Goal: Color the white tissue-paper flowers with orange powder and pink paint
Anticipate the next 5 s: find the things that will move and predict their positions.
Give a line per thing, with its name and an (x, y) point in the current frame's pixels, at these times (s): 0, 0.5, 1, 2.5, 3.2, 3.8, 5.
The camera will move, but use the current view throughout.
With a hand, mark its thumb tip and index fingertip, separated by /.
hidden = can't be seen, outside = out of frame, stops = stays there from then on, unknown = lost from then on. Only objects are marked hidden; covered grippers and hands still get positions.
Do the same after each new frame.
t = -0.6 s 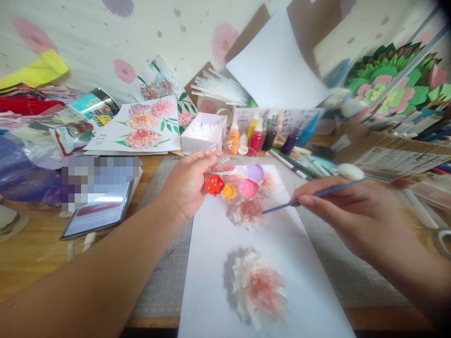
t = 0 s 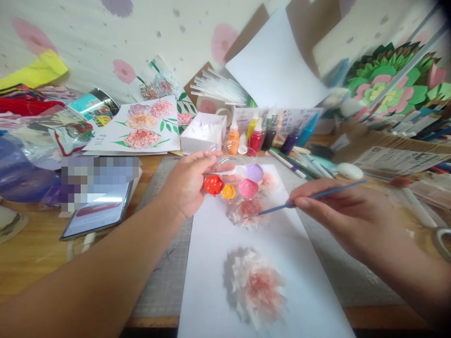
thin blue paintbrush: (311, 197) (314, 193) (314, 193) (312, 202) (306, 205) (313, 199) (309, 205)
right hand: (292, 198)/(294, 204) (295, 194)/(296, 198) (295, 191)/(298, 199) (299, 202)/(298, 203) (295, 205)/(293, 207) (298, 199)/(297, 199) (300, 204)/(299, 207)

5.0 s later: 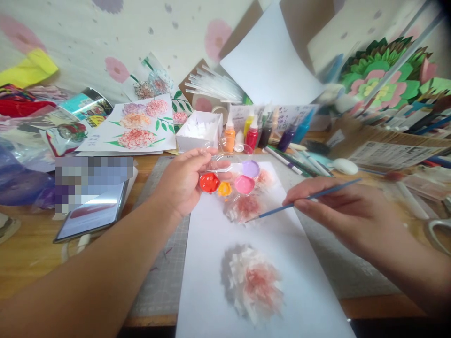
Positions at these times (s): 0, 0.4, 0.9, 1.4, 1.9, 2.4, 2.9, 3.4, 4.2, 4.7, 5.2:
thin blue paintbrush: (304, 200) (352, 172) (348, 178) (306, 195) (312, 194) (316, 195) (314, 194) (316, 197) (316, 194) stops
right hand: (295, 200)/(294, 202) (343, 171)/(349, 170) (334, 176)/(332, 177) (296, 195)/(295, 197) (301, 193)/(302, 197) (302, 190)/(304, 196) (300, 196)/(300, 199) (300, 197)/(301, 200) (298, 195)/(296, 197) (302, 192)/(302, 195) (305, 188)/(307, 190)

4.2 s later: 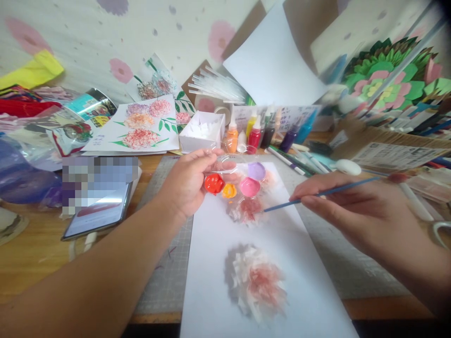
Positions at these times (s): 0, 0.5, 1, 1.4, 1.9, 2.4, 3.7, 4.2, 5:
thin blue paintbrush: (319, 194) (321, 192) (321, 192) (319, 191) (316, 187) (322, 185) (318, 193) (317, 194) (316, 199)
right hand: (301, 196)/(300, 198) (305, 192)/(306, 196) (309, 189)/(310, 191) (310, 187)/(311, 191) (307, 183)/(313, 190) (310, 179)/(315, 188) (307, 190)/(308, 195) (307, 190)/(310, 196) (306, 196)/(308, 200)

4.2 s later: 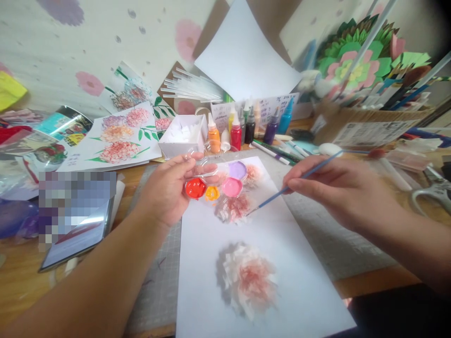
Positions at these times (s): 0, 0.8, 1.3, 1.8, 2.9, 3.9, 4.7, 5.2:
thin blue paintbrush: (294, 184) (294, 189) (290, 188) (296, 192) (298, 199) (290, 200) (303, 192) (300, 193)
right hand: (285, 181)/(288, 187) (284, 188)/(287, 191) (279, 190)/(284, 195) (283, 198)/(285, 201) (282, 202)/(285, 208) (275, 204)/(279, 211) (287, 195)/(291, 198) (286, 195)/(291, 201)

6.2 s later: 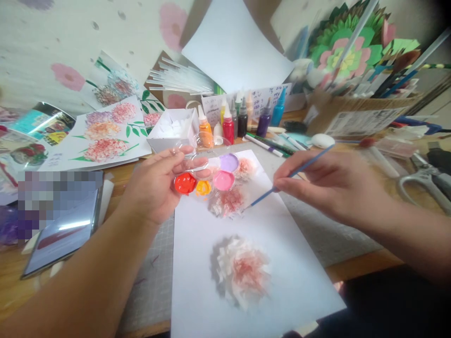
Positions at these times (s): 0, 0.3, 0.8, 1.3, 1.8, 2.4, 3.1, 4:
clear plastic paint palette: (206, 171) (205, 171) (205, 171) (209, 174) (213, 177) (207, 172) (206, 172) (211, 176)
thin blue paintbrush: (288, 178) (290, 173) (288, 173) (306, 157) (311, 152) (287, 174) (288, 172) (316, 147)
left hand: (185, 154)/(190, 151) (186, 154)/(190, 150) (186, 154)/(189, 150) (193, 157)/(192, 152) (193, 159)/(199, 155) (187, 155)/(190, 154) (187, 155)/(192, 153) (192, 158)/(198, 154)
right hand: (272, 181)/(279, 187) (273, 176)/(279, 184) (274, 176)/(280, 184) (288, 159)/(297, 164) (286, 155)/(288, 161) (274, 174)/(278, 181) (274, 173)/(279, 179) (291, 151)/(292, 155)

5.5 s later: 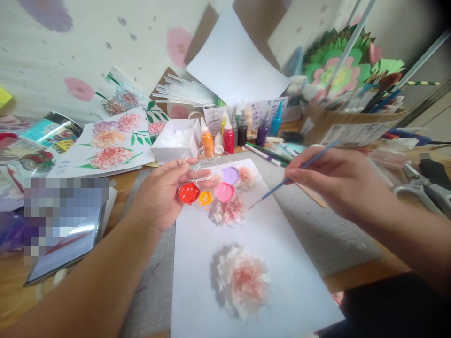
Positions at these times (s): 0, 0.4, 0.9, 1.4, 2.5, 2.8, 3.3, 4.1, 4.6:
thin blue paintbrush: (293, 175) (294, 171) (290, 170) (285, 170) (285, 165) (284, 164) (284, 165) (294, 166) (289, 177)
right hand: (284, 171)/(289, 179) (282, 169)/(288, 175) (279, 167)/(286, 174) (276, 169)/(279, 175) (275, 162)/(282, 169) (275, 160)/(280, 166) (272, 166)/(275, 171) (282, 167)/(285, 171) (280, 174)/(284, 179)

